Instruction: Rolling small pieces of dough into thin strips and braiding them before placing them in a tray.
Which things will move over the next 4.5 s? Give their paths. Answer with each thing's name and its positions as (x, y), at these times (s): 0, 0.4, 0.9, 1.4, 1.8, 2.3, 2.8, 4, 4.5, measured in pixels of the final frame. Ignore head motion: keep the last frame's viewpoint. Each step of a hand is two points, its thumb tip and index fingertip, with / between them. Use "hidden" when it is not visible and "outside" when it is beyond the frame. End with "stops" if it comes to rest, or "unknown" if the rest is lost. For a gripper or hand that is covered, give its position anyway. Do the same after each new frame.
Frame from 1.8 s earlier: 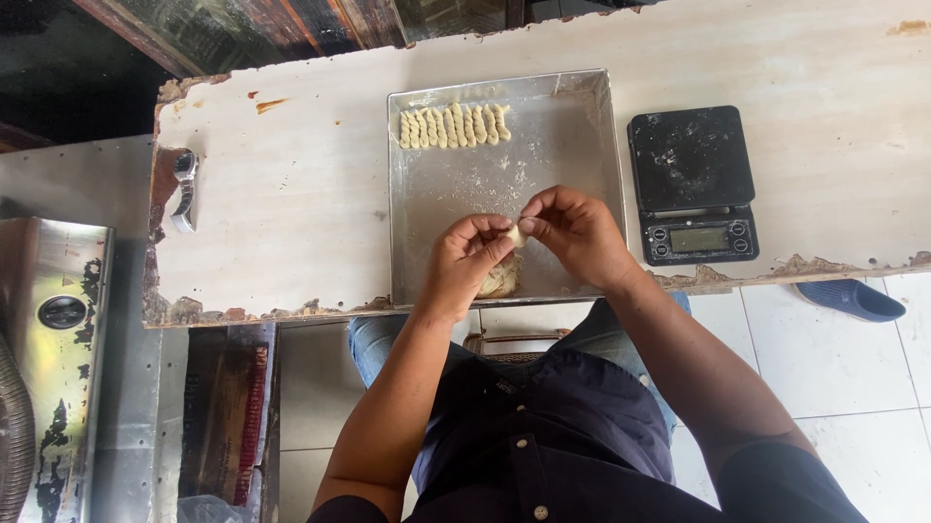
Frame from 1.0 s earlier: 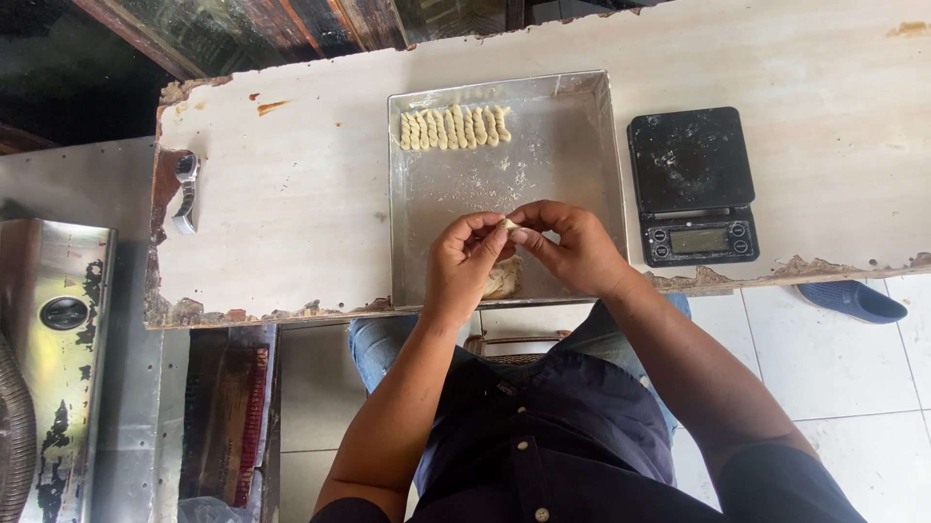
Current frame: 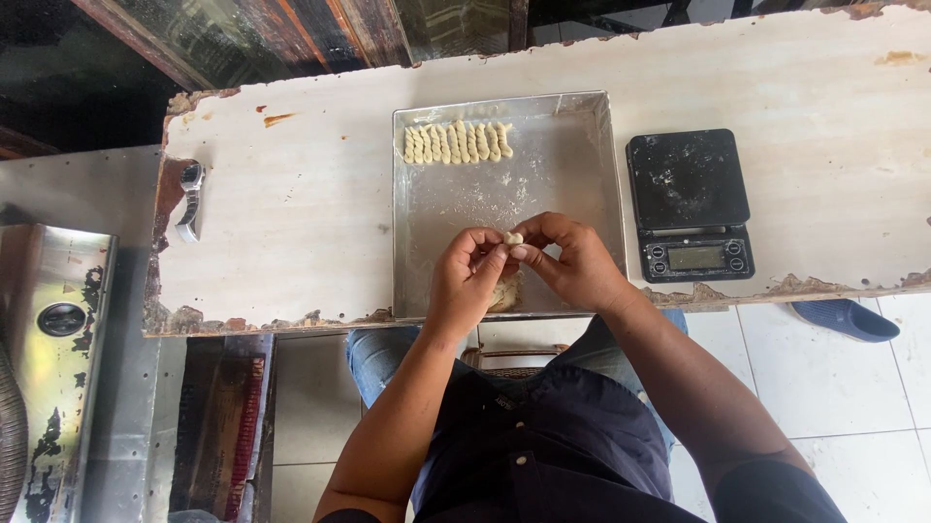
right hand: (512, 249)/(513, 243) (513, 241)/(512, 239) (517, 247)/(515, 239) (513, 247)/(512, 239) (517, 245)/(516, 238) (525, 239)/(523, 195) (520, 241)/(522, 243) (520, 249)/(520, 231) (520, 253)/(518, 236)

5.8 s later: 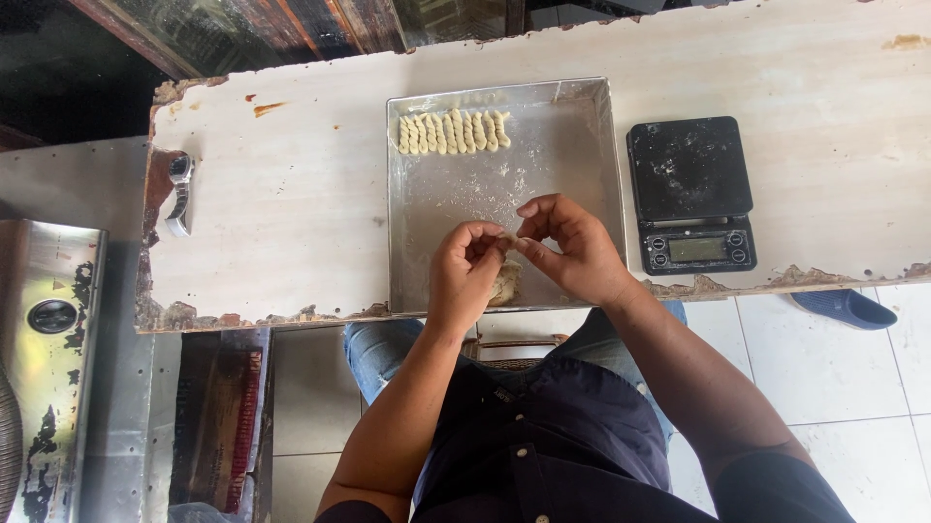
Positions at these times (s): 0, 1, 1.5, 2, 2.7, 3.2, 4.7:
right hand: (521, 247)/(522, 215) (508, 249)/(508, 239) (512, 240)/(511, 234) (512, 241)/(512, 237) (517, 243)/(517, 240) (519, 242)/(518, 236) (516, 241)/(513, 221)

